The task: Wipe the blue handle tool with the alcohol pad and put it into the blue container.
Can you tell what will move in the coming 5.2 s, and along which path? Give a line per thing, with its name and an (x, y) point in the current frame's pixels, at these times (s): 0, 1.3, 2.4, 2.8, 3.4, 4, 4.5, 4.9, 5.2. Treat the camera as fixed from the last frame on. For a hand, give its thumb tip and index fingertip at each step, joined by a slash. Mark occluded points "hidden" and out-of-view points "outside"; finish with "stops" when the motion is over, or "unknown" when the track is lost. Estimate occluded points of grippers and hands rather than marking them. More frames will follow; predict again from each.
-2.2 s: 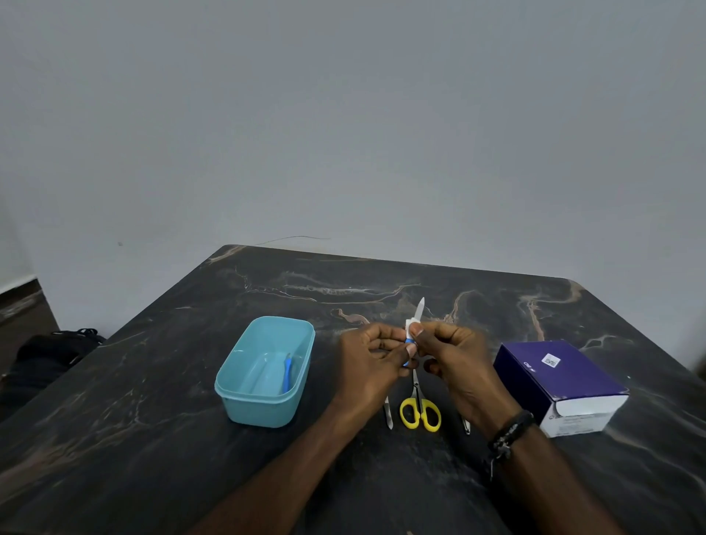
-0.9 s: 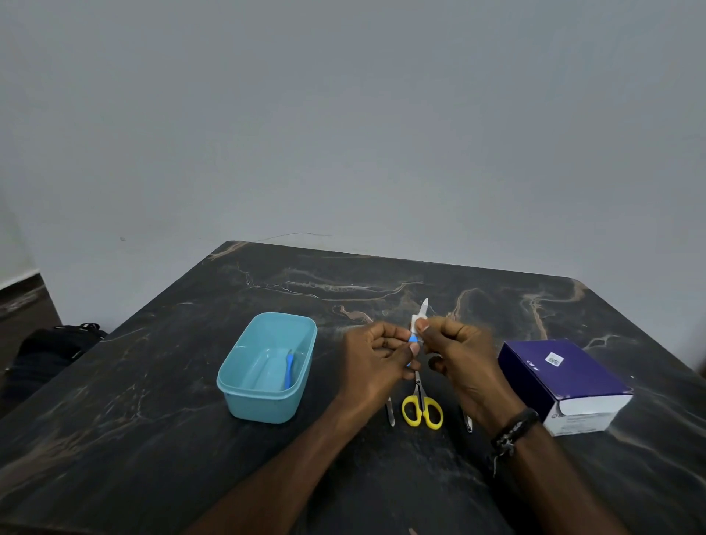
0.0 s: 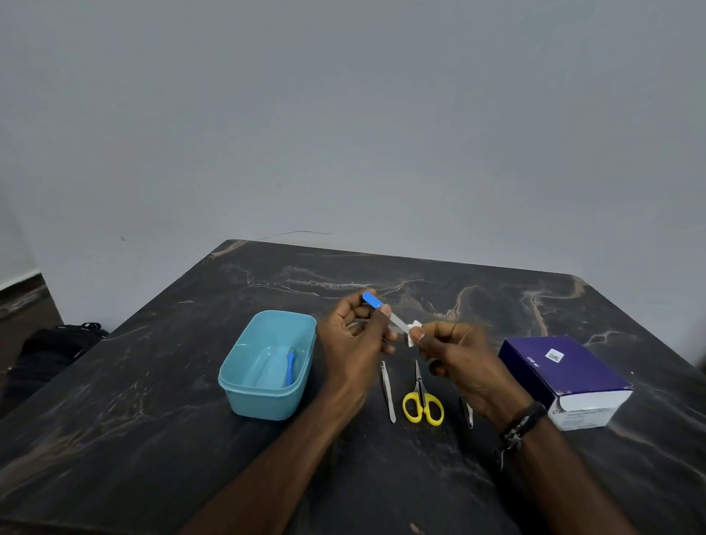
blue-handled metal nail file: (390, 315) (385, 315) (414, 335) (412, 336) (415, 346) (412, 341) (412, 342) (396, 326) (398, 311)
white alcohol pad: (414, 332) (419, 322) (413, 326) (411, 329) (415, 327) (410, 333) (414, 330) (423, 325) (404, 348)
left hand: (387, 307)/(378, 295) (385, 306)/(393, 311) (415, 340)/(417, 300) (414, 343)/(408, 297) (418, 353)/(414, 298) (418, 344)/(410, 293) (412, 346)/(416, 301) (393, 319)/(403, 306) (388, 305)/(391, 306)
right hand: (411, 331)/(407, 344) (422, 318)/(414, 326) (415, 322)/(405, 335) (412, 326)/(406, 340) (414, 326)/(410, 339) (409, 331)/(406, 346) (413, 329)/(408, 343) (418, 324)/(414, 333) (400, 348)/(398, 356)

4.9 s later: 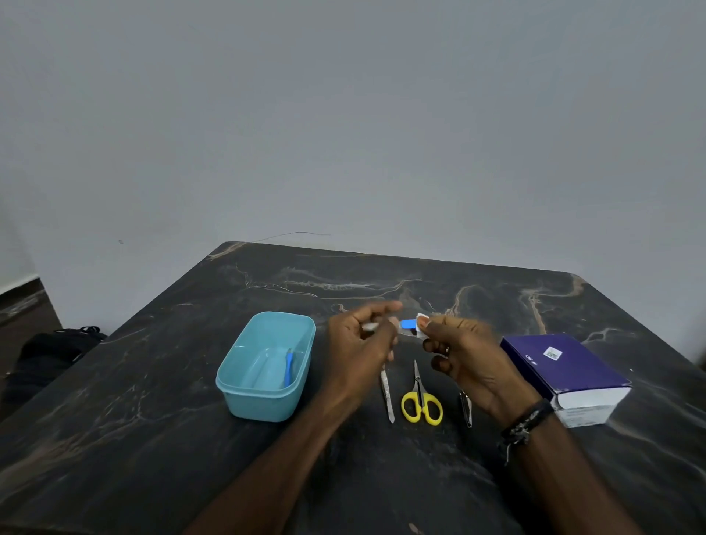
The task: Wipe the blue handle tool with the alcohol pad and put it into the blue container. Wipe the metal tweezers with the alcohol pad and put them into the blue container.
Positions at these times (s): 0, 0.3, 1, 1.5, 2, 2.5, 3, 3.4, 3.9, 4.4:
blue-handled metal nail file: (394, 325) (396, 310) (274, 335) (280, 375) stops
white alcohol pad: (421, 324) (402, 348) (417, 318) (406, 326) (428, 307) (426, 308) (433, 309) (427, 311) (427, 312) (435, 309)
metal tweezers: (386, 394) (386, 394) (386, 394) (386, 394) (386, 394) (411, 352) (432, 317) (418, 324) (418, 327) (426, 328)
left hand: (391, 319)/(401, 305) (386, 305)/(389, 306) (267, 322)/(258, 325) (270, 356)/(262, 338) (397, 353)/(388, 346) (390, 367)/(384, 354) (405, 306)/(411, 320) (414, 322)/(420, 321) (422, 336)/(426, 326) (423, 350)/(431, 325)
right hand: (416, 323)/(412, 332) (398, 347)/(396, 356) (417, 317)/(410, 329) (406, 323)/(402, 336) (434, 307)/(422, 306) (432, 307)/(424, 302) (439, 308)/(431, 304) (434, 311)/(425, 308) (430, 312)/(422, 311) (437, 306)/(429, 307)

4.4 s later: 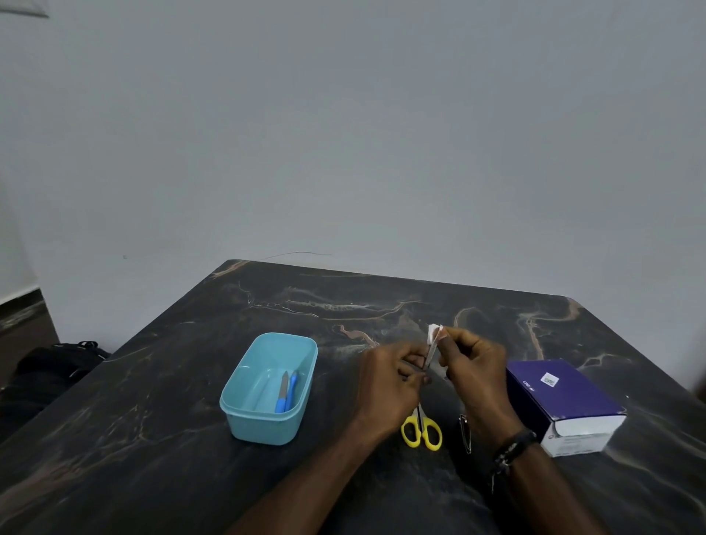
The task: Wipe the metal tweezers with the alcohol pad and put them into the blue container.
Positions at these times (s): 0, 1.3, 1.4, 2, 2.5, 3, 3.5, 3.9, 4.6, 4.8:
white alcohol pad: (435, 333) (432, 336) (421, 344) (432, 339) (435, 337) (433, 335) (426, 337) (426, 333) (423, 343) (426, 343)
metal tweezers: (428, 357) (427, 358) (421, 355) (426, 357) (428, 358) (416, 343) (416, 341) (419, 348) (422, 358) (423, 361)
left hand: (423, 374)/(431, 349) (423, 375)/(418, 364) (420, 373)/(415, 361) (422, 377)/(417, 366) (426, 378)/(421, 367) (418, 363)/(405, 349) (421, 368)/(404, 352) (425, 373)/(410, 357) (428, 382)/(416, 368) (430, 383)/(420, 371)
right hand: (436, 331)/(429, 332) (435, 333)/(426, 334) (425, 342)/(415, 352) (433, 337)/(424, 341) (436, 334)/(428, 337) (437, 335)/(427, 335) (430, 337)/(422, 336) (432, 334)/(424, 330) (427, 339)/(416, 346) (428, 341)/(419, 349)

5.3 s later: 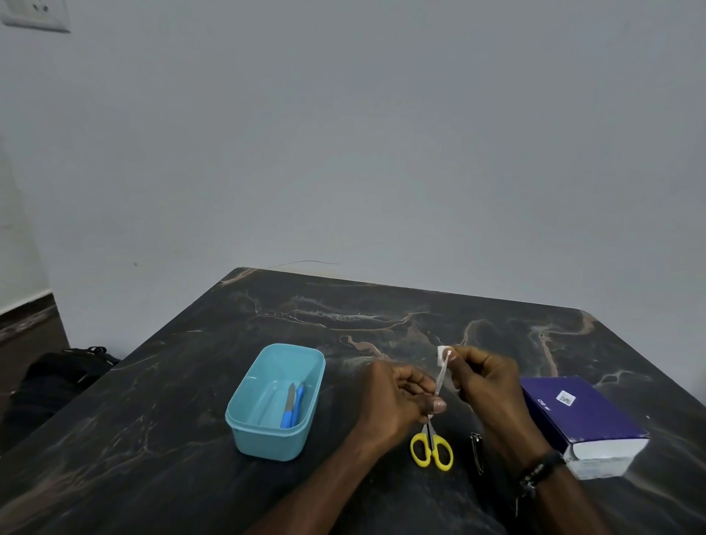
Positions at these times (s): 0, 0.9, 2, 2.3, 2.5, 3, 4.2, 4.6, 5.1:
white alcohol pad: (443, 355) (427, 368) (423, 372) (442, 352) (434, 356) (424, 367) (453, 351) (435, 361) (431, 363)
metal tweezers: (439, 381) (430, 371) (391, 350) (414, 375) (414, 386) (420, 397) (441, 378) (432, 369) (431, 367)
left hand: (443, 402)/(434, 392) (432, 389)/(425, 383) (381, 328)/(385, 329) (415, 350)/(415, 332) (421, 363)/(411, 330) (430, 378)/(414, 331) (436, 385)/(437, 398) (430, 378)/(433, 391) (430, 376)/(432, 388)
right hand: (445, 350)/(436, 355) (431, 367)/(426, 382) (425, 367)/(419, 375) (446, 349)/(438, 350) (439, 354)/(430, 355) (428, 362)/(419, 372) (455, 346)/(449, 344) (437, 355)/(429, 359) (433, 357)/(426, 368)

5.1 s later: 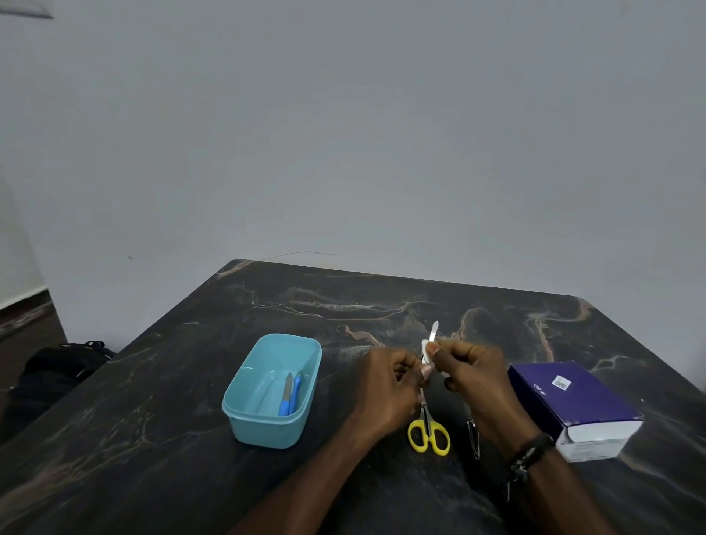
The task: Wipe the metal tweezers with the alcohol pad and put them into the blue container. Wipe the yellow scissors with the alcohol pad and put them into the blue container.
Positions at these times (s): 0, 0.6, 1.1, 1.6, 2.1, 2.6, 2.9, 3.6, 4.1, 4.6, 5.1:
white alcohol pad: (427, 350) (439, 344) (413, 367) (407, 374) (402, 378) (399, 383) (409, 367) (437, 335) (438, 336) (436, 336) (452, 328)
metal tweezers: (427, 354) (412, 340) (410, 351) (405, 355) (401, 351) (395, 345) (401, 334) (307, 330) (270, 393) stops
left hand: (427, 362)/(428, 375) (406, 333)/(403, 333) (416, 341)/(408, 330) (412, 338)/(405, 330) (406, 334)/(399, 327) (397, 327)/(392, 320) (403, 317)/(393, 311) (326, 303)/(300, 321) (287, 368)/(272, 337) (283, 366)/(267, 339) (431, 397)/(418, 382)
right hand: (429, 344)/(422, 354) (440, 339)/(434, 349) (413, 360)/(408, 368) (410, 368)/(403, 371) (404, 372)/(399, 379) (400, 375)/(397, 387) (410, 361)/(406, 371) (442, 329)/(434, 334) (442, 330)/(434, 335) (442, 331)/(432, 334) (458, 325)/(447, 326)

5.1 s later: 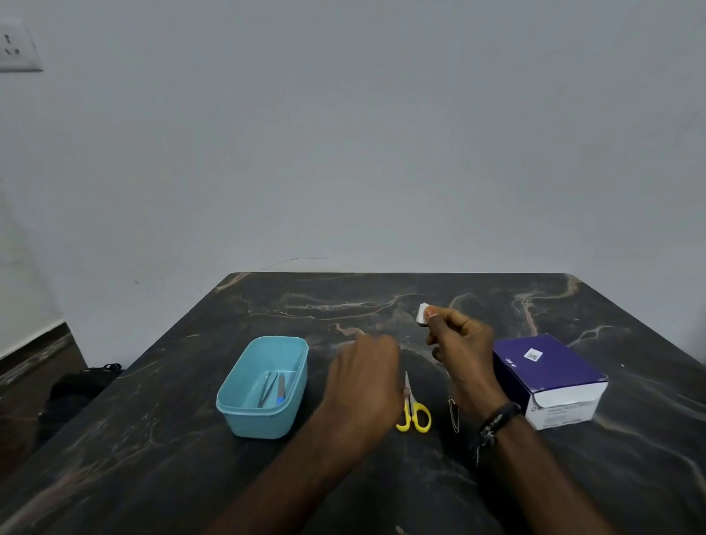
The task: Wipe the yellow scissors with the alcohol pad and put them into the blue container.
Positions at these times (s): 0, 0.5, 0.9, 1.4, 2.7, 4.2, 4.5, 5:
white alcohol pad: (424, 313) (420, 315) (408, 324) (414, 321) (408, 320) (416, 321) (407, 325) (418, 321)
yellow-handled scissors: (410, 405) (415, 411) (382, 328) (389, 313) (387, 327) (395, 334) stops
left hand: (404, 378)/(392, 366) (434, 418)/(405, 395) (395, 323)/(391, 333) (381, 312)/(387, 321) (385, 322)/(383, 318) (392, 329)/(391, 326) stops
right hand: (429, 310)/(419, 312) (426, 311)/(419, 311) (413, 318)/(404, 319) (417, 316)/(409, 320) (413, 326)/(409, 322) (410, 322)/(402, 331) (403, 326)/(395, 334) (412, 320)/(404, 329)

